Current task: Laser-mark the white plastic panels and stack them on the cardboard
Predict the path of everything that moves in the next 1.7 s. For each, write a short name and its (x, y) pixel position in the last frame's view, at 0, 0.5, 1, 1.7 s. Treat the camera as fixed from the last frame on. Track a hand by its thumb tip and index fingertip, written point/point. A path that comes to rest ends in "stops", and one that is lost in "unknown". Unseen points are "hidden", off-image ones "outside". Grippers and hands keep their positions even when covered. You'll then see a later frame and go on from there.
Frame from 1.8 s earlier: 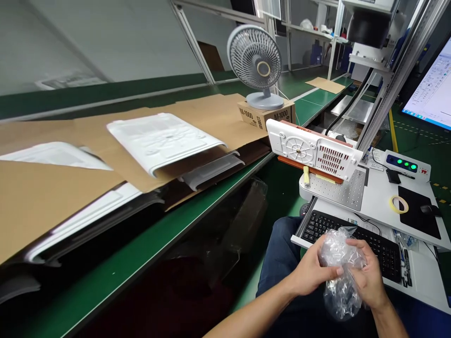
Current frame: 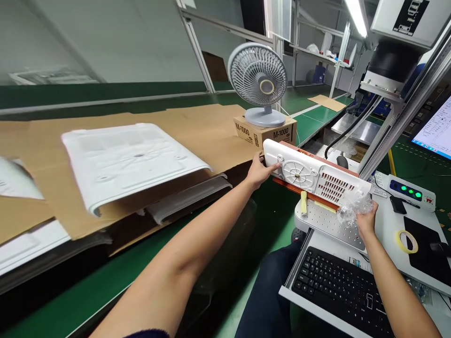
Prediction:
right hand: (354, 206)/(363, 198) (348, 207)/(351, 201) stops

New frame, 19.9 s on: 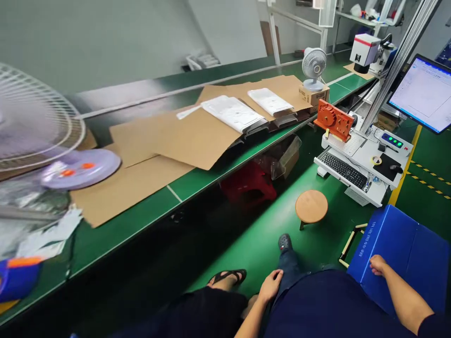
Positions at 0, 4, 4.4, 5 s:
slim white utility knife: hidden (337, 168) (350, 185) (346, 194)
left hand: (281, 271)/(283, 272) (334, 164)/(334, 168) (349, 187)/(343, 192) (343, 195)/(337, 200)

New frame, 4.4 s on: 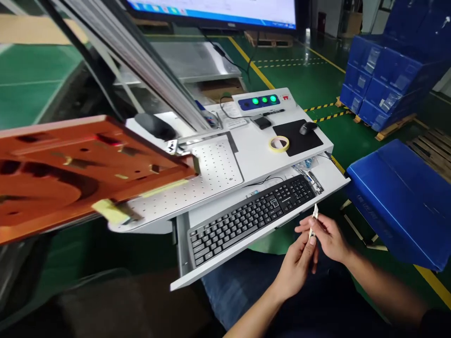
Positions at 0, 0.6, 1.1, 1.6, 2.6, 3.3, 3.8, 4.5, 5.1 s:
slim white utility knife: (312, 225) (328, 246) (350, 160) (362, 148) (360, 153) (437, 223) outside outside outside
left hand: (318, 238)/(318, 249) (330, 262)/(328, 269) (354, 163)/(350, 166) (362, 148)/(362, 151) (359, 153)/(358, 155) (392, 204)/(394, 199) (376, 213)/(383, 200) unknown
right hand: (311, 219)/(301, 225) (328, 245)/(314, 251) (372, 168)/(368, 167) (380, 149)/(374, 149) (381, 146)/(376, 147) (434, 206)/(420, 204) outside outside outside

